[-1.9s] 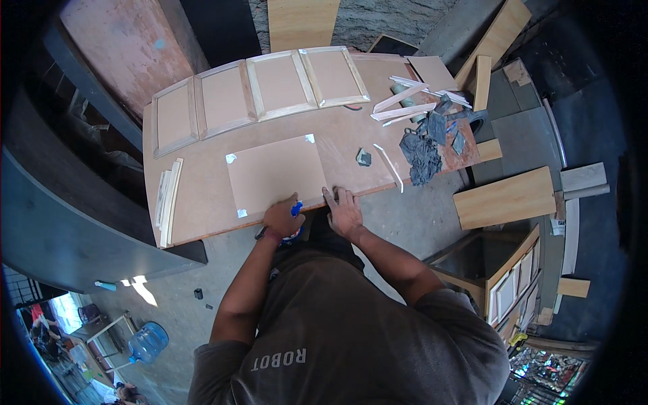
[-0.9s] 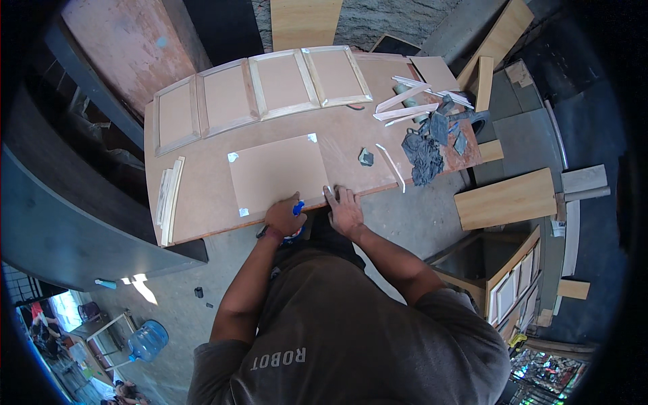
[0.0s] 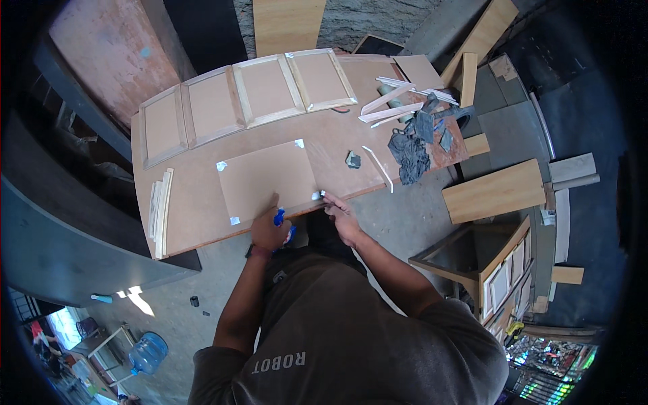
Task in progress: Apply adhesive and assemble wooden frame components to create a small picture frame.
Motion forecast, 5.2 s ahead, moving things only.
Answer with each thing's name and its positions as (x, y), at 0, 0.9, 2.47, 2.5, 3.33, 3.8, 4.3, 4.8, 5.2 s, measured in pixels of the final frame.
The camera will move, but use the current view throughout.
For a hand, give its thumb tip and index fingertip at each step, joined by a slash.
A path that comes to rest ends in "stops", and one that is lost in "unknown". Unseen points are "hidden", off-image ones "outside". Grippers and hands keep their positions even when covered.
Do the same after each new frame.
blue and white pouch: (283, 225) (287, 227) (328, 208) (335, 204) (395, 171) (395, 171) (422, 155) (435, 152) (428, 152)
left hand: (287, 222)/(281, 214) (291, 224)/(284, 211) (327, 195)/(327, 176) (335, 190)/(335, 171) (397, 154)/(398, 149) (395, 155)/(396, 152) (425, 144)/(422, 135) (401, 159)/(378, 141) (362, 180)/(337, 172)
right hand: (326, 210)/(323, 195) (322, 216)/(316, 189) (399, 176)/(403, 171) (399, 175)/(402, 172) (414, 170)/(419, 160) (409, 162)/(414, 164) (421, 172)/(419, 142) (434, 156)/(440, 143) (429, 157)/(438, 136)

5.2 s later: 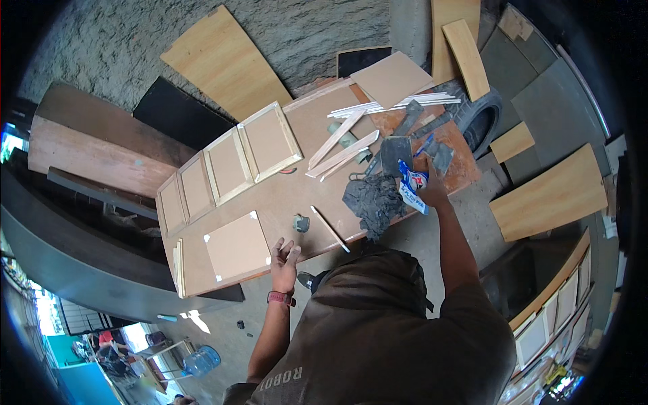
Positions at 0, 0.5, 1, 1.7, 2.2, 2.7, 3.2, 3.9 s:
brown backing board with white corners: (238, 247) (238, 247) (238, 247) (238, 247) (238, 247) (244, 245) (244, 247) (252, 254)
mitred wooden frame strip: (335, 138) (335, 138) (332, 141) (336, 128) (285, 216) (280, 225) (286, 263) (294, 282)
left hand: (298, 248)/(283, 239) (303, 259)/(293, 252) (298, 312)/(298, 313) (293, 303)/(293, 303) (279, 244)/(278, 239) (232, 252)/(215, 251) (232, 257)/(219, 249) (238, 243)/(236, 230)
right hand: (419, 190)/(429, 157) (382, 134)/(381, 116) (327, 135)/(323, 133) (340, 129)/(317, 113) (297, 224)/(284, 182) (284, 237)/(298, 197) (284, 277)/(305, 246) (289, 296)/(314, 272)

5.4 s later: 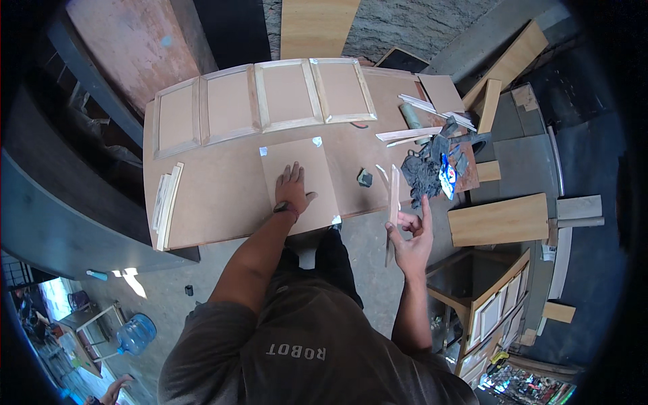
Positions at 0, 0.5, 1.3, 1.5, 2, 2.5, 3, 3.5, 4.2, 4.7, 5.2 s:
mitred wooden frame strip: (393, 214) (374, 208) (350, 208) (330, 199) (291, 197) (293, 191) (316, 185) (320, 185) (288, 199) (278, 196) (275, 191)
left hand: (314, 194)/(300, 167) (314, 193)/(300, 167) (281, 186)/(270, 170) (259, 197)/(251, 187) (279, 206)/(279, 199) (296, 209)/(290, 192) (310, 214)/(304, 202) (293, 205)/(290, 195) (281, 191)/(279, 186) (271, 188)/(268, 183) (267, 183)/(265, 179)
right hand: (390, 226)/(425, 197) (371, 217)/(405, 183) (348, 214)/(382, 178) (328, 199)/(360, 165) (288, 198)/(312, 163) (291, 186)/(316, 157) (324, 180)/(311, 162) (329, 173)/(315, 165) (285, 199)/(310, 163) (282, 195)/(298, 166) (279, 187)/(293, 159)

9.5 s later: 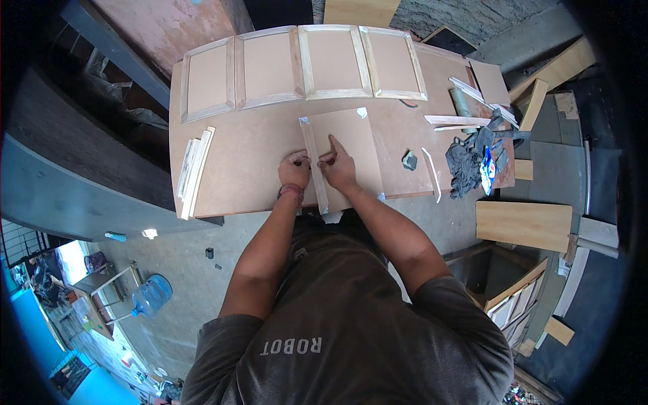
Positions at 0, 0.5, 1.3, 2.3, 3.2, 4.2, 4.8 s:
left hand: (308, 158)/(306, 154) (310, 165)/(308, 159) (311, 175)/(312, 168) (312, 174)/(310, 168) (312, 187)/(305, 193) (320, 188)/(316, 197) (328, 189)/(327, 192)
right hand: (321, 164)/(334, 135) (322, 165)/(332, 136) (325, 164)/(332, 136) (325, 171)/(335, 142) (353, 179)/(363, 157) (355, 216)/(356, 211) (350, 222)/(355, 211)

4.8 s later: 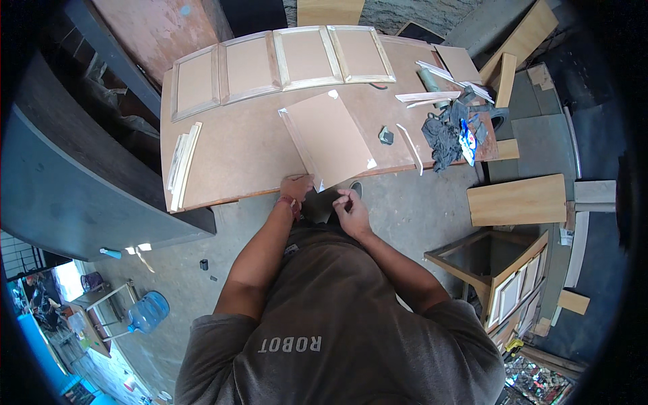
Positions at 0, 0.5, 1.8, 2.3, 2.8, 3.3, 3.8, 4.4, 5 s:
mitred wooden frame strip: (427, 96) (427, 96) (427, 96) (429, 100) (424, 103) (428, 97) (406, 95) (352, 134) (357, 122)
left hand: (313, 175)/(313, 179) (324, 182)/(325, 179) (284, 175)/(282, 177) (266, 216)/(265, 219) (282, 244)/(280, 246) (285, 250)/(283, 252) (289, 198)/(285, 198) (325, 165)/(319, 161) (268, 254)/(262, 257)
right hand: (337, 202)/(340, 191) (331, 207)/(328, 199) (431, 145)/(437, 142) (424, 97)/(420, 92) (412, 99)/(407, 94) (418, 95)/(411, 89) (398, 83)/(394, 75) (346, 120)/(348, 114) (344, 112)/(351, 103)

